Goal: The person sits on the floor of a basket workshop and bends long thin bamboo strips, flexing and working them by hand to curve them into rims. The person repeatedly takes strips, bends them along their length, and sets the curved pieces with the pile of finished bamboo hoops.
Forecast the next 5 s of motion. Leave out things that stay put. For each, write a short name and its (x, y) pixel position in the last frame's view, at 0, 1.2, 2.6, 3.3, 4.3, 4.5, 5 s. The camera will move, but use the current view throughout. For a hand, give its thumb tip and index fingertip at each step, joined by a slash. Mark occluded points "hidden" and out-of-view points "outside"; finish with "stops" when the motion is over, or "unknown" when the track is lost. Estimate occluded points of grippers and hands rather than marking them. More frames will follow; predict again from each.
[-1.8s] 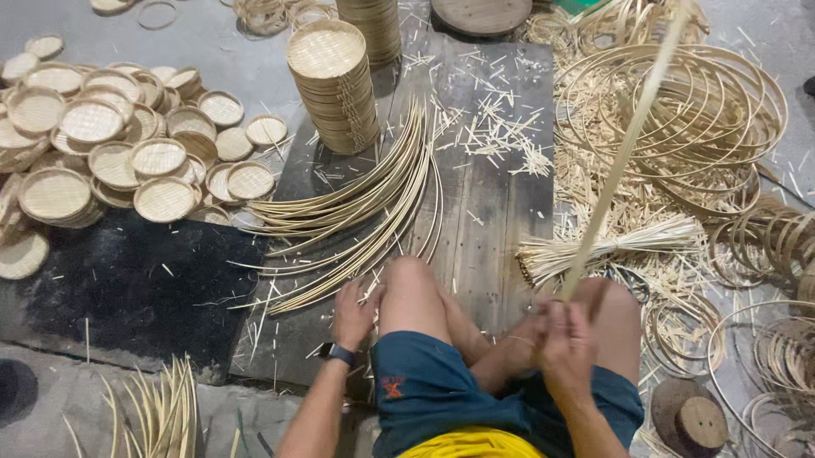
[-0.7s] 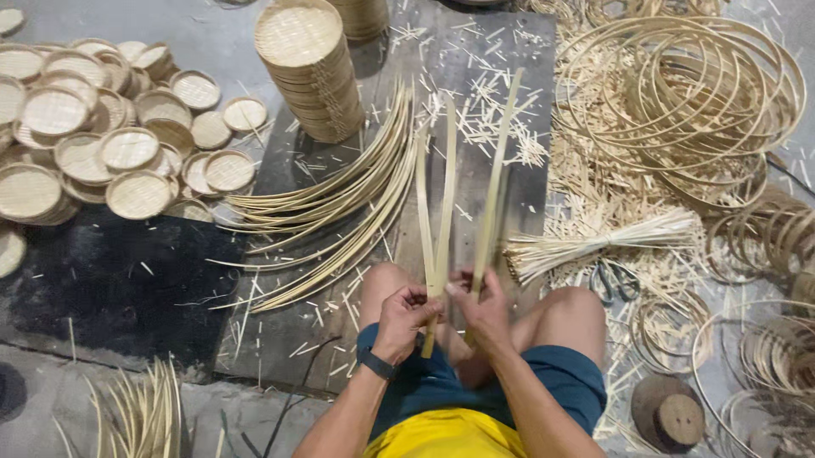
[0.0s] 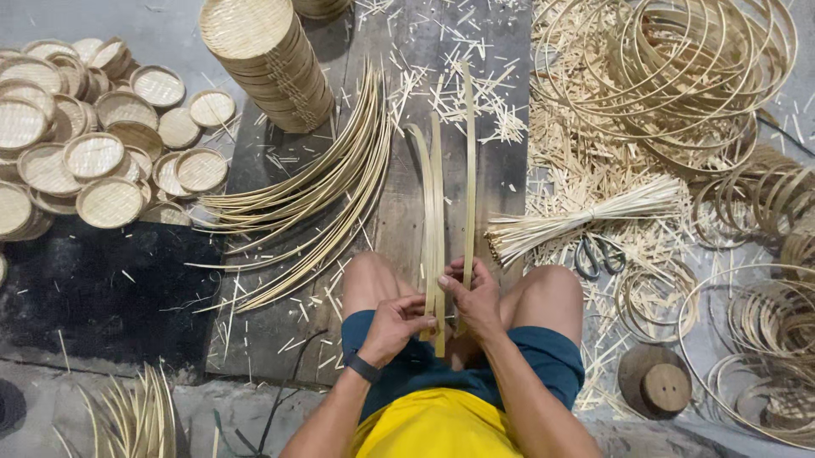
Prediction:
long flat bamboo strip: (470, 184) (640, 88) outside outside outside outside outside
long flat bamboo strip: (427, 216) (330, 96) (483, 251) (553, 277) (602, 270) (596, 263) (613, 196)
curved flat bamboo strip: (438, 229) (480, 177) stops
left hand: (432, 320)/(435, 302) (393, 263)/(404, 268) (592, 304)/(604, 243) (726, 316)/(728, 287) (747, 305)/(759, 277) (731, 290)/(733, 279) (672, 244)/(679, 231)
right hand: (440, 277)/(451, 262) (547, 260)/(525, 277) (719, 258)/(679, 252) outside outside outside (798, 197)/(775, 180)

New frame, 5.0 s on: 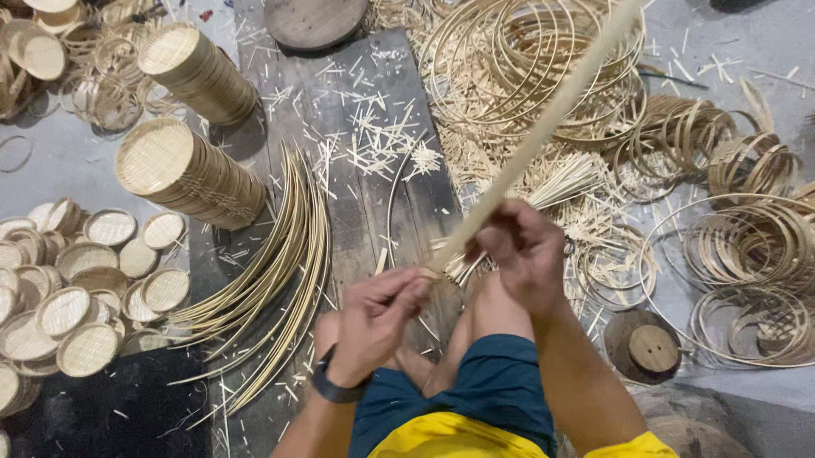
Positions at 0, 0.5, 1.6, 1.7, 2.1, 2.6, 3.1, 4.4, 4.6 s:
long flat bamboo strip: (541, 130) (108, 139) (314, 171) (333, 164) (396, 116) (500, 145) (553, 136) (559, 127) (534, 114)
long flat bamboo strip: (381, 263) (331, 275) hidden hidden hidden (291, 385) (311, 368) (261, 348) (114, 454)
thin bamboo binding strip: hidden (436, 229) (345, 353) (340, 348) (344, 332) (369, 313) (323, 280) (368, 284) (303, 285)
left hand: (421, 287)/(432, 273) (218, 297)/(240, 284) (311, 356)/(327, 343) (317, 359)/(333, 344) (339, 349)/(356, 327) (375, 345)/(387, 325) (406, 317)/(413, 324) (398, 286)/(406, 282) (386, 268)/(396, 270)
right hand: (482, 231)/(476, 219) (442, 232)/(438, 230) (363, 360)/(363, 352) (357, 361)/(357, 351) (362, 351)/(361, 337) (358, 285)/(365, 279) (361, 319)/(374, 304) (386, 303)/(385, 280) (357, 310)/(368, 309)

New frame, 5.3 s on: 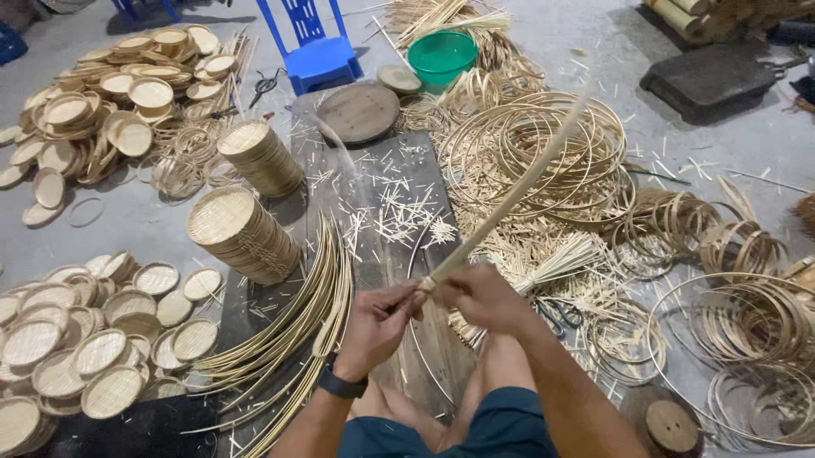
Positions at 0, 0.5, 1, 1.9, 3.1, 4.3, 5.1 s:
long flat bamboo strip: (525, 184) (475, 161) (559, 218) (600, 251) (337, 190) (435, 155) (435, 187)
long flat bamboo strip: (334, 324) (334, 330) (334, 335) (363, 339) (478, 262) hidden (308, 432)
thin bamboo binding strip: (424, 286) (431, 284) (450, 300) (466, 325) (358, 276) (444, 297) (452, 301)
left hand: (420, 295)/(426, 280) (409, 271)/(418, 276) (441, 313)/(449, 303) (463, 333)/(465, 340) (370, 287)/(352, 261) (435, 300)/(442, 297) (440, 308)/(455, 321)
right hand: (425, 286)/(430, 286) (453, 306)/(448, 308) (434, 274)/(428, 276) (425, 274)/(424, 287) (358, 266)/(348, 268) (449, 301)/(453, 297) (449, 305)/(441, 307)

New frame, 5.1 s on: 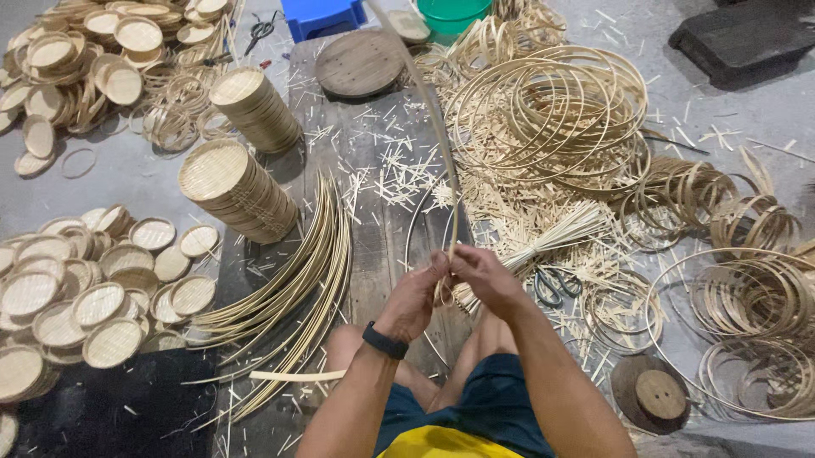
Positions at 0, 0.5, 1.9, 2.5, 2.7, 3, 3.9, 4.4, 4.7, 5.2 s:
long flat bamboo strip: (439, 127) (458, 134) (472, 150) (594, 294) (639, 270) (596, 266) (498, 317) (505, 314) (510, 268) (498, 264)
long flat bamboo strip: (299, 375) (297, 382) (221, 326) (222, 369) (268, 350) (255, 349) (373, 357) (406, 345) (402, 306) (473, 273)
thin bamboo binding strip: (452, 252) (454, 259) (342, 257) (432, 367) (433, 361) (434, 346) (429, 319) (465, 317) (476, 258) (509, 295)
left hand: (439, 258)/(454, 272) (449, 270)/(448, 299) (349, 256)/(337, 247) (435, 373)/(428, 368) (375, 337)/(354, 327) (154, 297)/(149, 295) (415, 269)/(415, 285) (455, 271)/(457, 286) (441, 254)/(445, 266) (472, 280)/(476, 286)
right hand: (449, 256)/(440, 259) (458, 225)/(452, 238) (569, 148)/(562, 139) (659, 138)/(668, 132) (650, 149)/(659, 143) (626, 142)/(630, 136) (477, 278)/(441, 280) (490, 277)/(459, 275) (501, 255)/(495, 232) (505, 268)/(510, 253)

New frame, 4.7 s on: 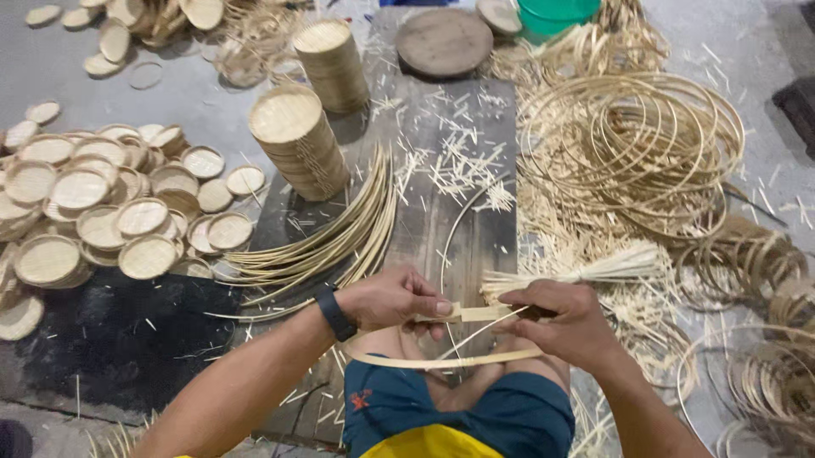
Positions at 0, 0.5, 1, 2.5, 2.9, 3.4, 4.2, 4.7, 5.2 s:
long flat bamboo strip: (516, 355) (504, 342) (504, 352) (509, 269) (502, 276) (511, 304) (489, 298) (517, 346) (521, 315)
long flat bamboo strip: (388, 361) (474, 344) (478, 347) hidden hidden (523, 280) (516, 306) (512, 324) hidden
thin bamboo binding strip: (481, 331) (506, 383) (508, 393) (496, 331) (477, 336) (456, 335) (450, 357) (452, 387) (453, 387)
left hand: (445, 316)/(446, 328) (471, 348)/(474, 353) (470, 359)/(468, 366) (459, 322)/(469, 327) (451, 324)/(455, 341) (462, 347)/(465, 355) (433, 340)/(435, 353) (451, 393)/(457, 399) (441, 374)/(454, 376)
right hand: (510, 335)/(510, 309) (511, 355)/(521, 338) (511, 364)/(524, 347) (525, 348)/(527, 354) (504, 353)/(507, 358) (449, 310)/(451, 311) (474, 397)/(478, 401) (425, 335)/(429, 341) (442, 375)/(441, 363)

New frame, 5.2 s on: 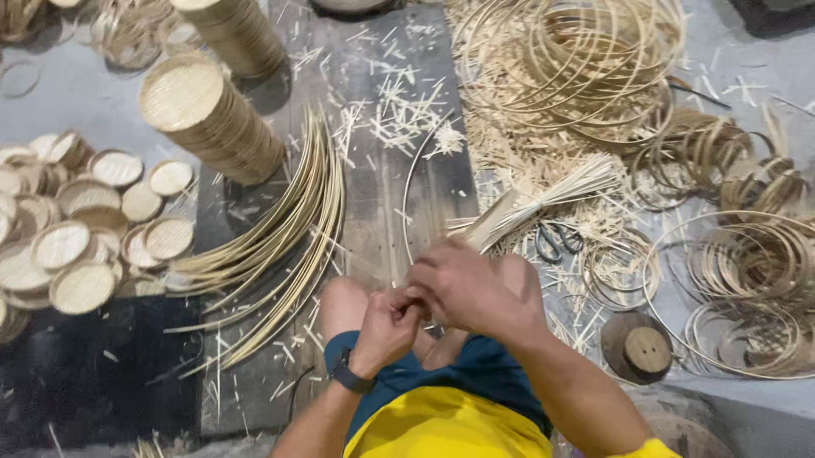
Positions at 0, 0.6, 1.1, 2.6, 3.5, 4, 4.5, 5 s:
long flat bamboo strip: (490, 223) (517, 250) (422, 189) (363, 182) (499, 295) (408, 213) (266, 264) (258, 257)
long flat bamboo strip: hidden hidden (347, 321) (416, 275) (263, 384) (255, 405) (200, 455) (206, 433)
thin bamboo binding strip: (435, 310) (435, 310) hidden (327, 279) (371, 290) (393, 276) (417, 260) (413, 266)
left hand: (420, 302)/(434, 300) (445, 328)/(450, 330) (433, 298)/(440, 295) (329, 292)/(320, 276) (370, 299)/(368, 299) (368, 265)/(372, 273) (414, 266)/(420, 261) (401, 253)/(416, 257)
right hand: (418, 299)/(414, 287) (407, 265)/(407, 273) (433, 290)/(432, 279) (344, 278)/(332, 277) (369, 281)/(373, 278) (394, 265)/(392, 253) (421, 275)/(425, 271) (416, 280)/(422, 279)

